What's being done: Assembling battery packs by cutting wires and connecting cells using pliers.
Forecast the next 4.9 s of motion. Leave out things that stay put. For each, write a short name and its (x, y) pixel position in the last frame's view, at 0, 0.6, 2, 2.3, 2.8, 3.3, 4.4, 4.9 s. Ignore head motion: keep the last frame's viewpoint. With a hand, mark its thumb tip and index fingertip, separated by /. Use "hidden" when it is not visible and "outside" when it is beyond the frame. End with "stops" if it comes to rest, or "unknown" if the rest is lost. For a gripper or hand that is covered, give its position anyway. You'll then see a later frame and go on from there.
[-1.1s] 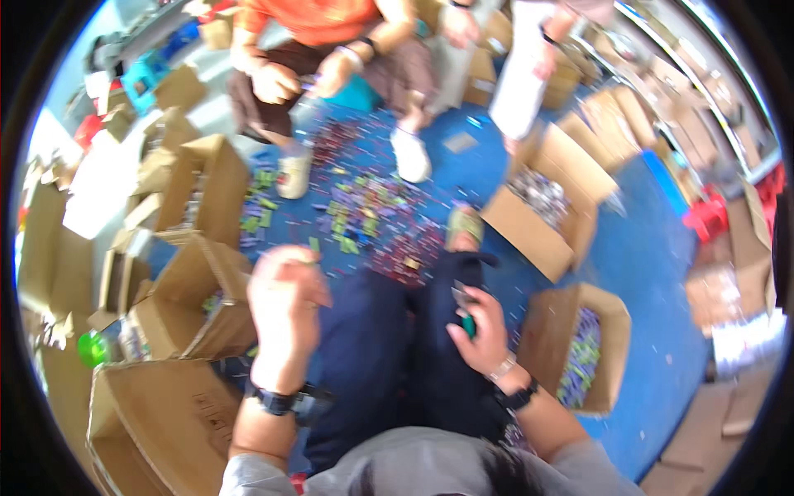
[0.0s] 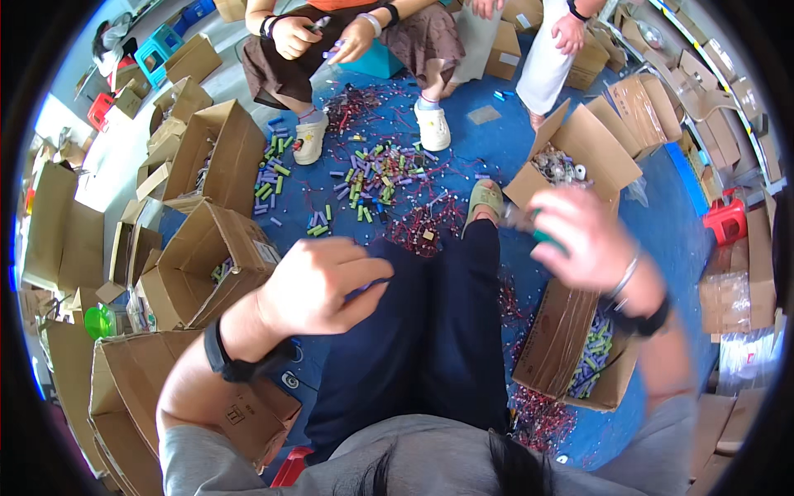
green-handled cutting pliers: (527, 227) (743, 124) hidden (565, 264) (473, 323) hidden (478, 318) (545, 255)
purple battery cell: hidden hidden hidden hidden (615, 285) (586, 306) hidden hidden
left hand: (377, 290)/(387, 278) (392, 326)/(395, 320) (396, 321)/(398, 319) (328, 254)/(345, 255) (609, 302)/(627, 279) (597, 309)/(597, 292) (285, 256)/(289, 257) (356, 192)/(356, 187)
right hand: (547, 247)/(552, 222) (688, 94)/(681, 84) (733, 85)/(725, 76) (581, 286)/(581, 266) (462, 340)/(476, 326) (465, 336)/(480, 312) (471, 329)/(483, 317) (528, 276)/(542, 262)

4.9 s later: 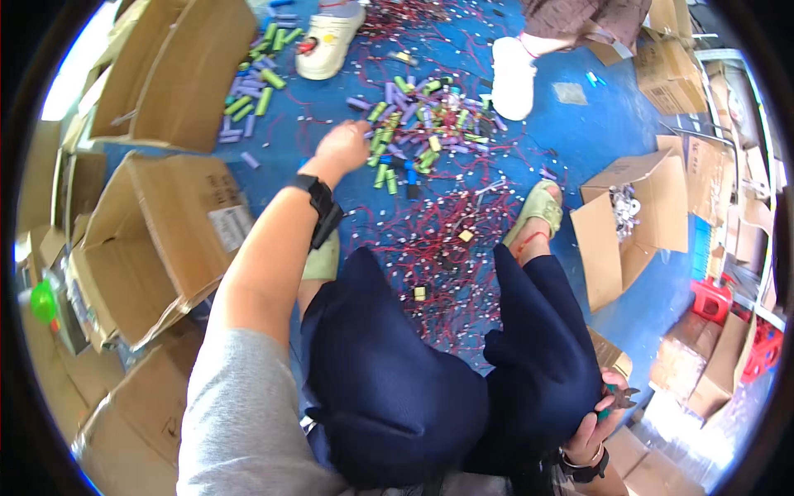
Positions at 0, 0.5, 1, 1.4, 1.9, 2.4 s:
green-handled cutting pliers: (614, 399) (625, 396) (598, 400) (569, 377) (606, 431) (565, 461)
purple battery with black pad and red wire: hidden (362, 149) (358, 133) (435, 166) (412, 450) (481, 487)
left hand: (371, 141)/(371, 130) (358, 130)/(356, 124) (356, 134)/(358, 139) (437, 154)/(451, 149) (418, 453)/(446, 424) outside/(514, 460)
right hand: (592, 425)/(604, 393) (600, 424)/(616, 378) (572, 423)/(587, 395) (554, 398)/(570, 384) (604, 440)/(594, 431) (554, 481)/(543, 465)

